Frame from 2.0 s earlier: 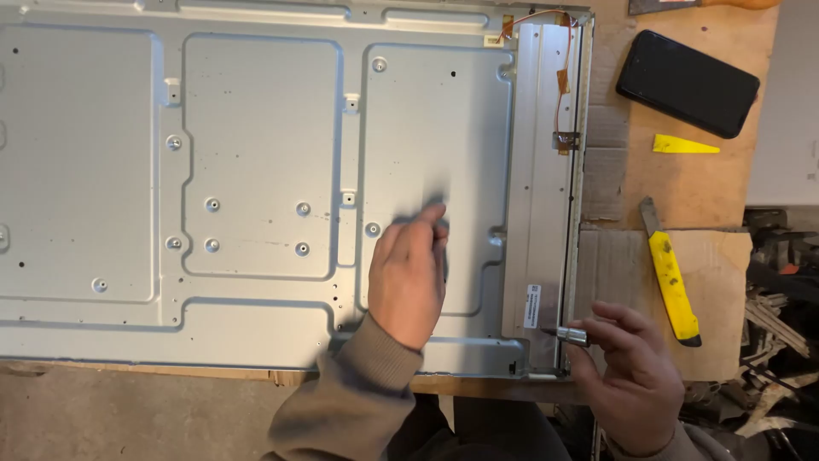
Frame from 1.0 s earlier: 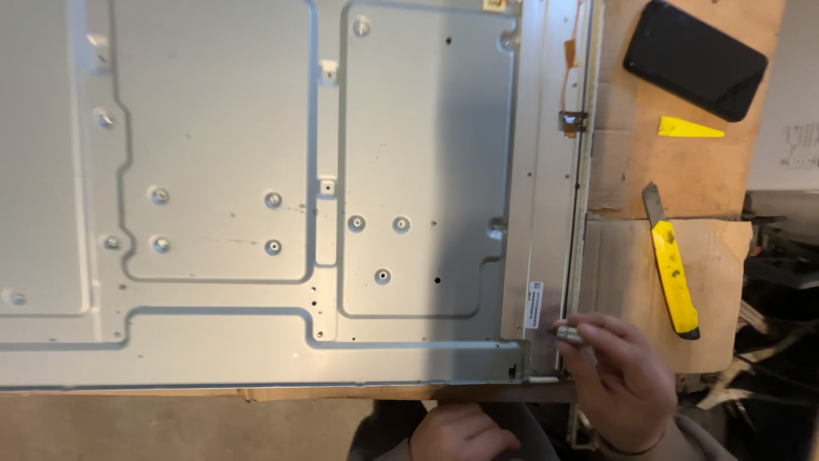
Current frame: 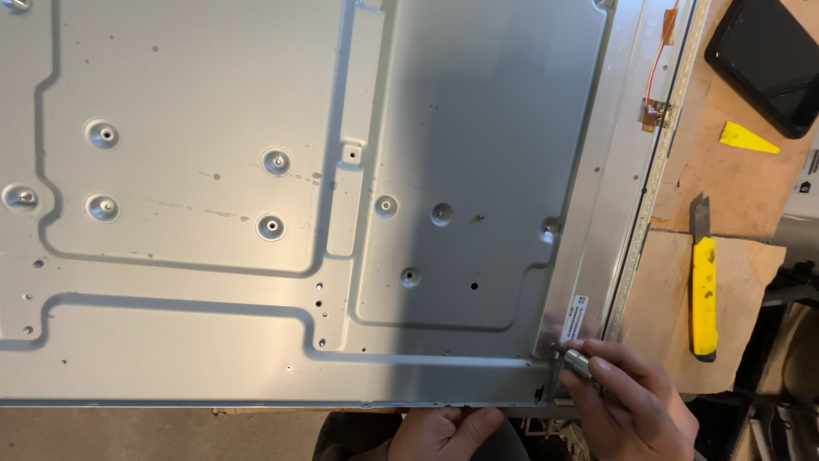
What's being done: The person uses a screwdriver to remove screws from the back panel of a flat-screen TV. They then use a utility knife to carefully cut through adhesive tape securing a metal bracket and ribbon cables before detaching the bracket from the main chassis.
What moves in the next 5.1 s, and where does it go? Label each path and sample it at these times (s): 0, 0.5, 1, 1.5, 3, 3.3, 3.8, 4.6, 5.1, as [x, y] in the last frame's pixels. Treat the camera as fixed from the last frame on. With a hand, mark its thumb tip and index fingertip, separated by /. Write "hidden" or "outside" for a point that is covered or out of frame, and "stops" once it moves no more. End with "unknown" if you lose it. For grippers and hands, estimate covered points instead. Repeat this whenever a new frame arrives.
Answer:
small silver screwdriver: [576, 362] [569, 362] [571, 356] [571, 362] [568, 378] [578, 390] [566, 410] [605, 460] [625, 404]
left hand: [492, 412]/[498, 393] [493, 408]/[511, 391] [492, 410]/[508, 399] [494, 411]/[509, 396] [551, 396]/[568, 361] [566, 406]/[591, 365] [542, 397]/[561, 355] [546, 409]/[569, 366] [552, 406]/[570, 362]
right hand: [565, 371]/[597, 359] [560, 372]/[577, 359] [566, 370]/[584, 365] [556, 378]/[592, 375] [567, 392]/[583, 394] [564, 412]/[584, 410] [563, 423]/[575, 410] outside [617, 403]/[634, 403]

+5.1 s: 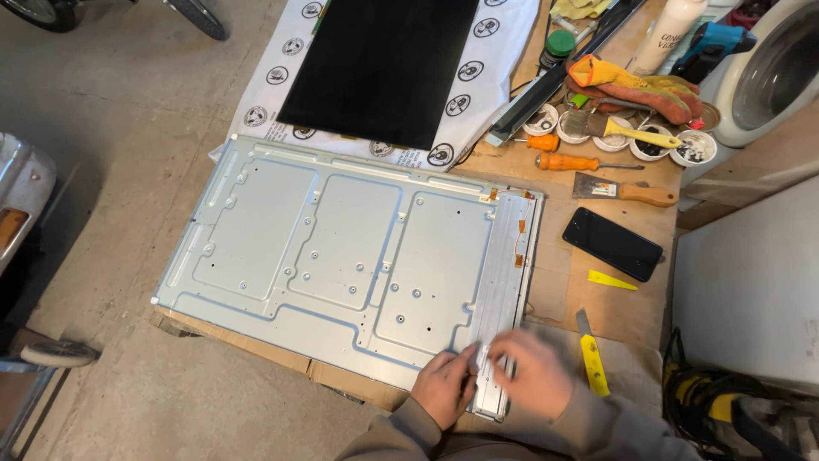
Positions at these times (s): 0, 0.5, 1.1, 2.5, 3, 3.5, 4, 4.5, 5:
small silver screwdriver: [494, 360] [517, 285] [517, 285] [518, 284] [519, 284] [519, 282] [518, 282] [516, 283] [511, 282]
left hand: [470, 383]/[473, 342] [467, 381]/[479, 350] [463, 377]/[473, 351] [414, 302]/[419, 280] [369, 369]/[324, 355] [375, 367]/[316, 355] [372, 368]/[310, 355] [371, 368]/[307, 353] [509, 296]/[500, 258]
right hand: [494, 365]/[494, 354] [519, 290]/[520, 279] [517, 288]/[519, 279] [513, 289]/[524, 281] [515, 288]/[522, 284] [515, 288]/[522, 285] [512, 286]/[518, 274] [513, 289]/[514, 278] [512, 289]/[510, 277]

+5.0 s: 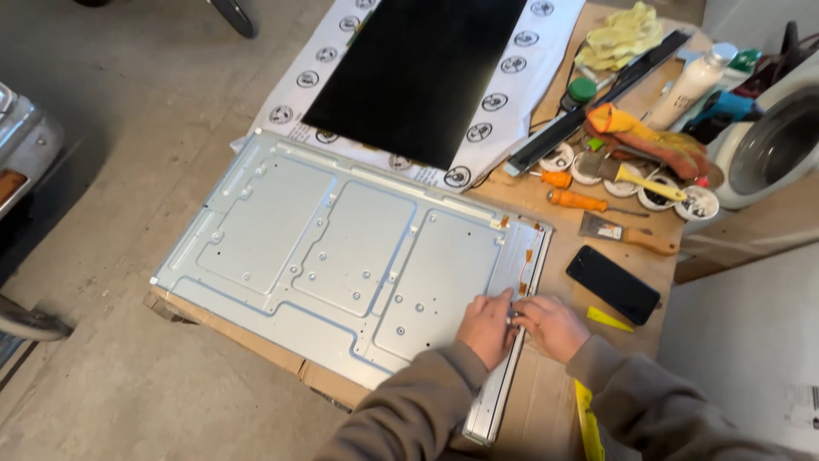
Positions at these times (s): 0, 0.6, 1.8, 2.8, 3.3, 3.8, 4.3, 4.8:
small silver screwdriver: [517, 314] [521, 306] [513, 303] [502, 310] [494, 326] [497, 320] [500, 321] [504, 325]
left hand: [513, 329]/[509, 288] [518, 321]/[518, 287] [515, 319]/[508, 285] [511, 325]/[501, 290] [499, 330]/[504, 298] stops
right hand: [517, 321]/[516, 309] [518, 321]/[516, 307] [531, 323]/[512, 313] [501, 326]/[503, 314] [494, 332]/[492, 322] [495, 330]/[493, 322] [499, 333]/[493, 325] [495, 329]/[501, 316]

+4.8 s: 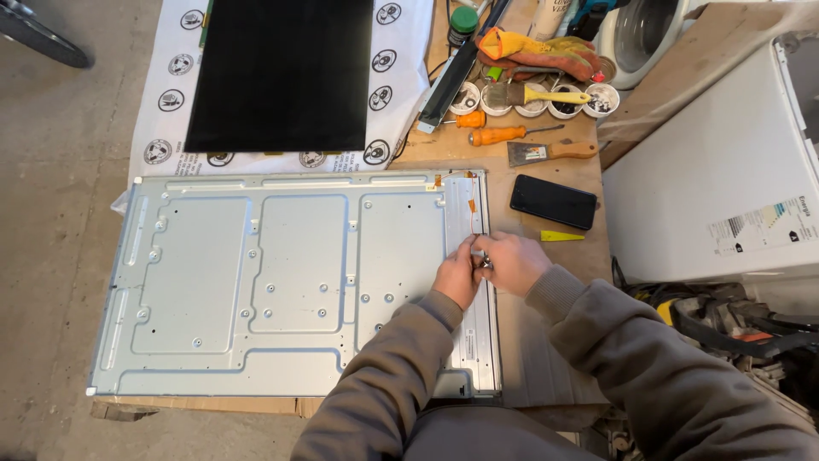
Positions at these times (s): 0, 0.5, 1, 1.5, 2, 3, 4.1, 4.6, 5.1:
small silver screwdriver: [485, 261] [482, 258] [519, 258] [503, 257] [468, 258] [462, 263] [457, 275] stops
left hand: [479, 267]/[474, 234] [479, 267]/[473, 235] [467, 260]/[471, 235] [402, 266]/[402, 241] [398, 265]/[403, 245] [464, 270]/[458, 240] [455, 276]/[456, 255] [456, 277]/[454, 259] [456, 280]/[449, 255]
right hand: [479, 268]/[478, 254] [480, 268]/[482, 258] [515, 262]/[522, 251] [500, 263]/[502, 249] [468, 266]/[465, 249] [464, 272]/[463, 253] [458, 275]/[458, 270] [458, 279]/[454, 274] [457, 283]/[457, 278]

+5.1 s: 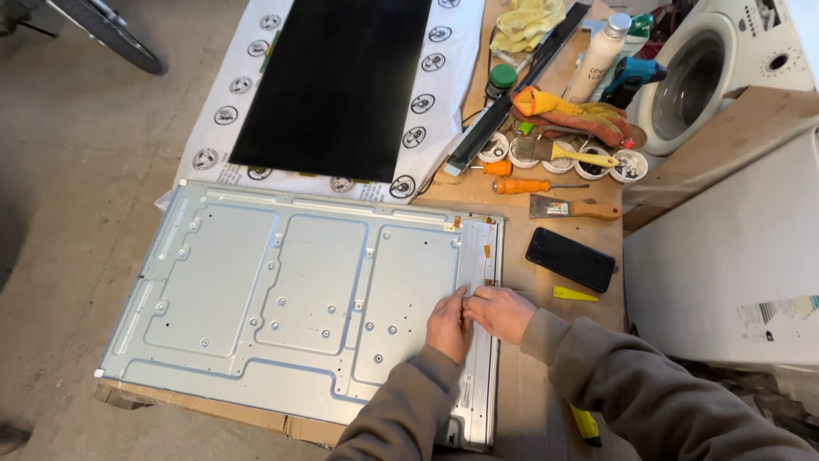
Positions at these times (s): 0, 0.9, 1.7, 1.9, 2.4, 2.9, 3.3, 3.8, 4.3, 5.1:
small silver screwdriver: [465, 307] hidden hidden [466, 301] [467, 292] [474, 294] stops
right hand: [468, 314]/[468, 309] [476, 313]/[482, 313] [475, 306]/[479, 296] [475, 309]/[476, 291] [468, 303]/[475, 291] [475, 304]/[469, 290] [483, 301]/[469, 297] [479, 308]/[468, 292] stops

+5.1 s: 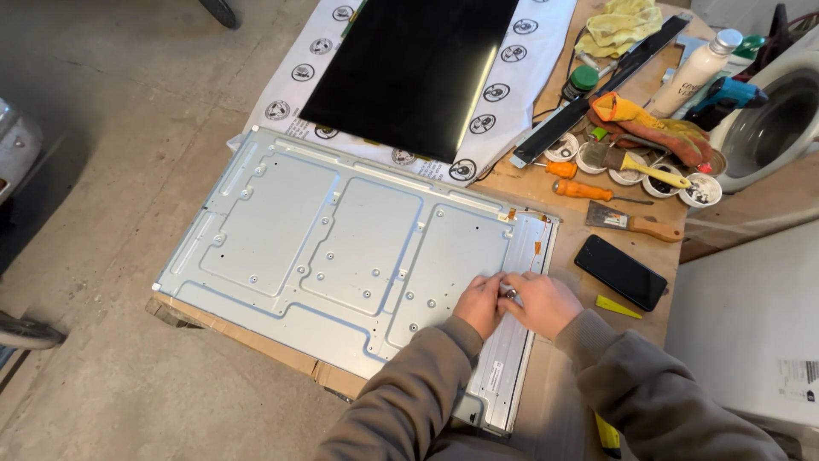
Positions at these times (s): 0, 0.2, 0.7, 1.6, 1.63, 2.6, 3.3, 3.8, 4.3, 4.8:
small silver screwdriver: [509, 292] [503, 295] [507, 295] [528, 295] [529, 295] [556, 228] [546, 223] [546, 221] [544, 221] [539, 224]
left hand: [501, 300]/[504, 272] [501, 302]/[504, 272] [499, 304]/[502, 269] [500, 301]/[512, 283] [500, 301]/[513, 284] [476, 285]/[482, 275] [454, 277]/[456, 264] [455, 281]/[457, 268] [454, 267]/[460, 254] [518, 226]/[530, 211]
right hand: [507, 303]/[505, 290] [507, 300]/[507, 293] [511, 301]/[508, 293] [538, 301]/[524, 294] [540, 300]/[528, 292] [550, 230]/[552, 223] [543, 226]/[547, 219] [543, 224]/[547, 216] [540, 225]/[545, 214] [540, 229]/[537, 217]

